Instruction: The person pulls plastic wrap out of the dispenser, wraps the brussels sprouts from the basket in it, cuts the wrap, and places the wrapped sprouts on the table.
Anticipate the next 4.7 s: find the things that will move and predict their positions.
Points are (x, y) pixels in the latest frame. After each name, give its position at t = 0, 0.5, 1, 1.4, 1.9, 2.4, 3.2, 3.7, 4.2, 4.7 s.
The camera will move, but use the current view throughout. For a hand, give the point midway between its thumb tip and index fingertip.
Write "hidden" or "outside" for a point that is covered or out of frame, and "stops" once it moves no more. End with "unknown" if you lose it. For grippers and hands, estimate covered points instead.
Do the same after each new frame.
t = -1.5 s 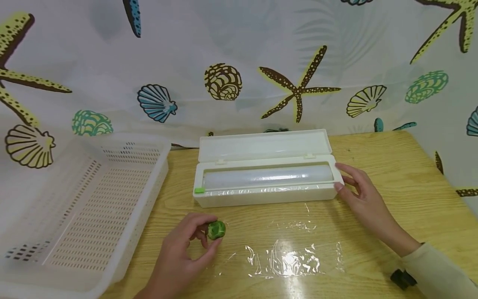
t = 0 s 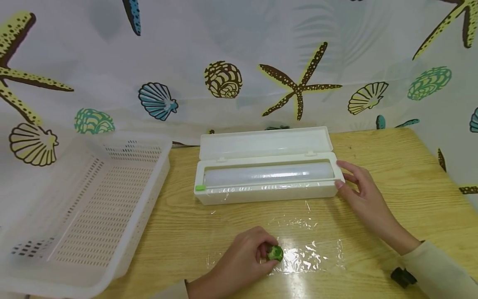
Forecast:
left hand: (261, 245) (261, 242) (260, 242) (257, 243) (242, 247) (225, 255) (206, 255) (208, 268) (202, 255) (201, 255)
right hand: (314, 169) (314, 169) (317, 170) (321, 173) (327, 190) (309, 225) (311, 257) (314, 254) (320, 251) (313, 253)

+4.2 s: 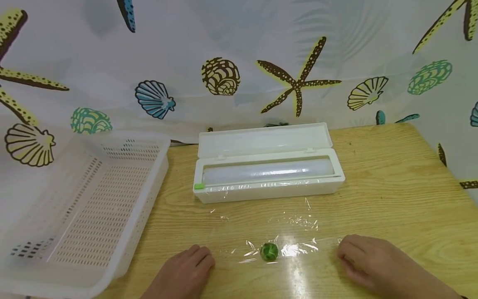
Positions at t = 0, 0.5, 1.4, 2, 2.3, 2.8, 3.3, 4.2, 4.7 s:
green brussels sprout: (269, 252) (269, 252) (269, 252) (268, 241) stops
left hand: (202, 254) (200, 254) (202, 254) (203, 251) (201, 248) (203, 238) (203, 236) (247, 234) (255, 233)
right hand: (319, 248) (313, 250) (309, 250) (316, 244) (313, 236) (310, 228) (310, 224) (268, 233) (255, 231)

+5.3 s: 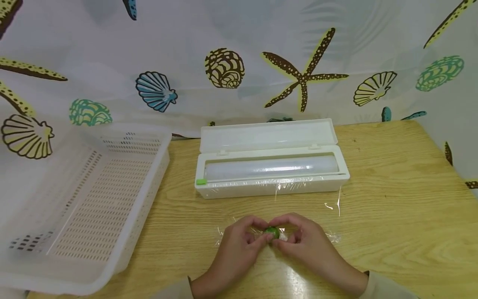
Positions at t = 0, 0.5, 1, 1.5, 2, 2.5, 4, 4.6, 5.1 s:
green brussels sprout: (272, 233) (271, 228) (270, 226) (271, 225) (271, 223) (270, 220) hidden hidden hidden
clear plastic wrap sheet: (279, 230) (278, 225) (278, 223) (278, 223) (275, 221) (263, 220) (244, 227) stops
left hand: (257, 223) (255, 220) (258, 219) (256, 217) (252, 214) (225, 203) (202, 173) stops
right hand: (255, 226) (254, 221) (257, 217) (256, 219) (254, 216) (254, 214) (243, 203) (227, 189) (212, 181)

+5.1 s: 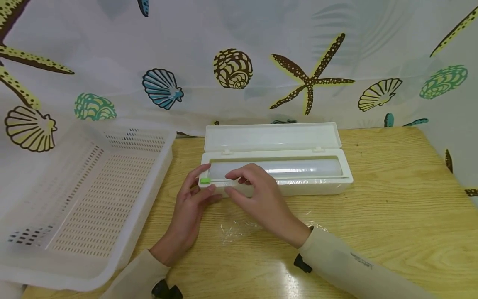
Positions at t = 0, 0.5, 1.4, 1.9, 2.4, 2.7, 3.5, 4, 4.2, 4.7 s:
green slide cutter: (205, 180) (205, 180) (204, 180) (207, 181) (210, 180) (213, 180) (222, 179) (224, 181) (227, 180) (232, 181)
right hand: (216, 180) (203, 178) (198, 178) (202, 179) (204, 178) (206, 179) (212, 179) (215, 179) (217, 179) (220, 179)

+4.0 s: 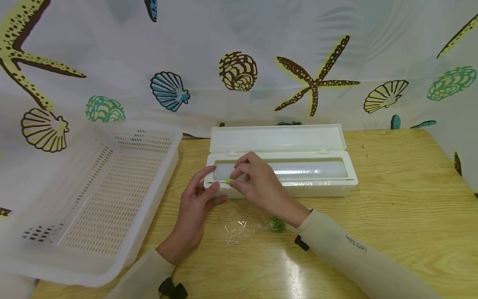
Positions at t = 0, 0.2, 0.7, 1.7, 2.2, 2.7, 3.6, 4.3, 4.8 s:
green slide cutter: (229, 181) (232, 181) (237, 181) (248, 180) (256, 180) (267, 180) (278, 180) (283, 180) (287, 180)
right hand: (220, 180) (222, 180) (225, 180) (236, 180) (244, 180) (254, 179) (264, 179) (268, 180) (273, 180)

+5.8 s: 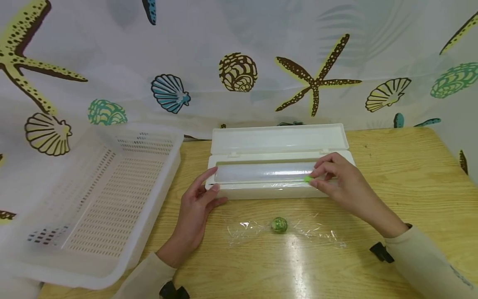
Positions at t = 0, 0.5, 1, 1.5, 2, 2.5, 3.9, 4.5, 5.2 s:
green slide cutter: (308, 179) (313, 179) (318, 179) (319, 179) (320, 179) (321, 178) (326, 179) (332, 178) (339, 178)
right hand: (291, 179) (296, 179) (300, 179) (301, 179) (302, 179) (302, 179) (308, 179) (313, 179) (320, 178)

